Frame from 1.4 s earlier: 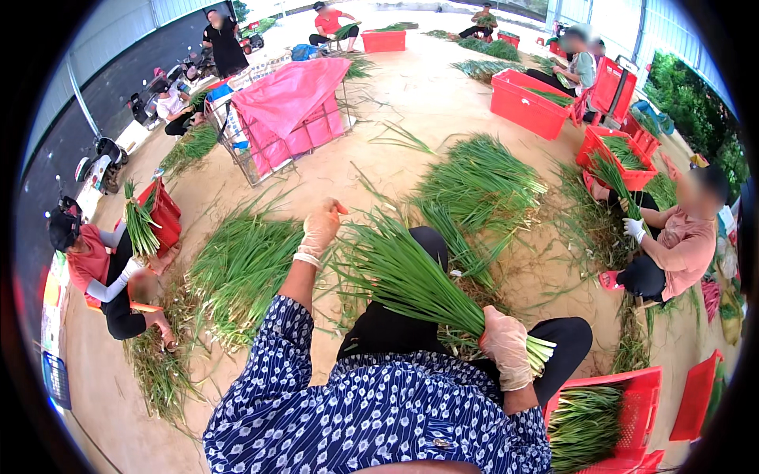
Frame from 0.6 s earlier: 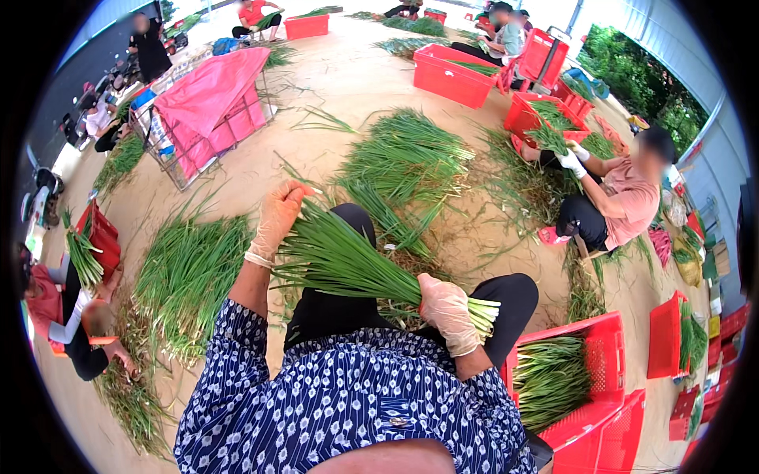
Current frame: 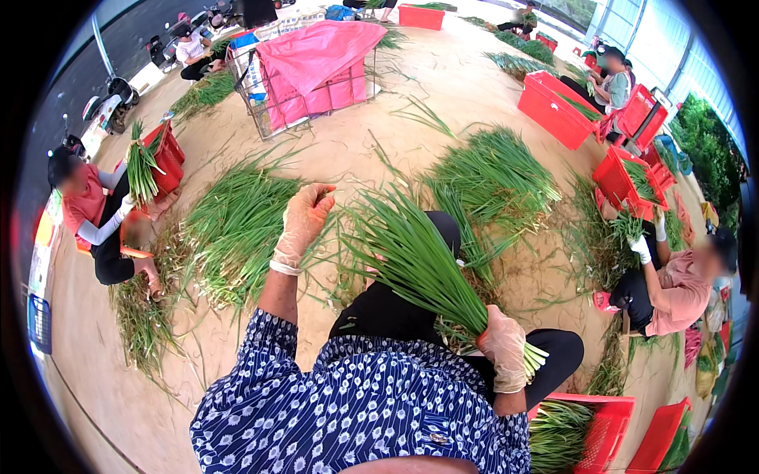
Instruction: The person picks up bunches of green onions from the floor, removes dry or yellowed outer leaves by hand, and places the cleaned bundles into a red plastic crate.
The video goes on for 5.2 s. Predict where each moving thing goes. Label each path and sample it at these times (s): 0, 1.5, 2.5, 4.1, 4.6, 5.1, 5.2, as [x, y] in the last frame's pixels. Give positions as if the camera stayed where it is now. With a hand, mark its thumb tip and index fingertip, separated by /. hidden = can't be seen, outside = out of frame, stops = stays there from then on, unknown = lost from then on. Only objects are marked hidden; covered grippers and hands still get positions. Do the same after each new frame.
bunch of green onions: [436, 275] [440, 275] [437, 273] [447, 267] [435, 250] [423, 245] [425, 254]
left hand: [329, 200]/[329, 191] [392, 221]/[374, 225] [366, 231]/[369, 230] [433, 351]/[441, 345] [458, 344]/[476, 315] [455, 283]/[467, 267] [451, 284]/[467, 269]
right hand: [489, 327]/[491, 318] [484, 326]/[489, 318] [482, 324]/[489, 316] [481, 326]/[494, 309] [462, 325]/[478, 303] [432, 334]/[467, 273] [446, 334]/[473, 276]

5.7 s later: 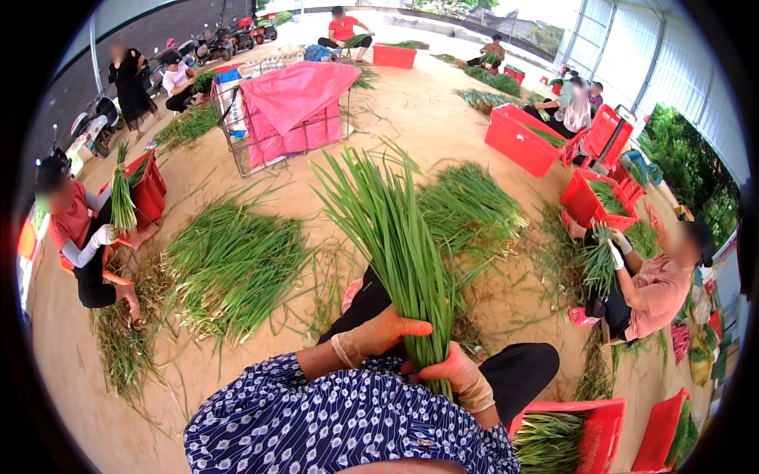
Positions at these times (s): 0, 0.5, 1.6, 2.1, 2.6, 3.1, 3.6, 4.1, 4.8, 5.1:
bunch of green onions: [409, 275] [412, 299] [408, 303] stops
left hand: [430, 328]/[443, 300] [374, 272]/[384, 268] [335, 252]/[335, 245] [335, 251]/[337, 251] [342, 244]/[350, 232] [335, 234]/[340, 226] [334, 220]/[335, 222] [332, 226]/[346, 224] [315, 226]/[319, 213] [328, 235]/[324, 228]
right hand: [420, 376]/[410, 347] [451, 367]/[459, 341] [445, 364]/[457, 347] stops

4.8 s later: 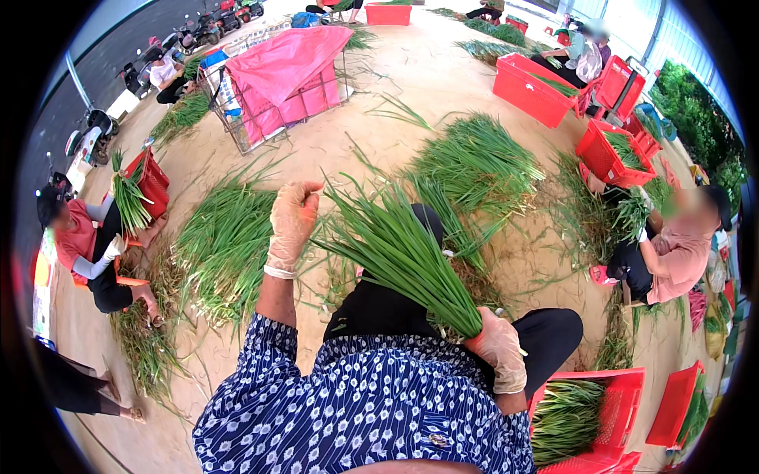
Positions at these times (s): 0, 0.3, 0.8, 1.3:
bunch of green onions: [415, 268] [418, 265] [416, 267] [494, 247]
left hand: [314, 197]/[316, 183] [330, 205]/[325, 197] [304, 194]/[309, 193] [305, 190]/[316, 185]

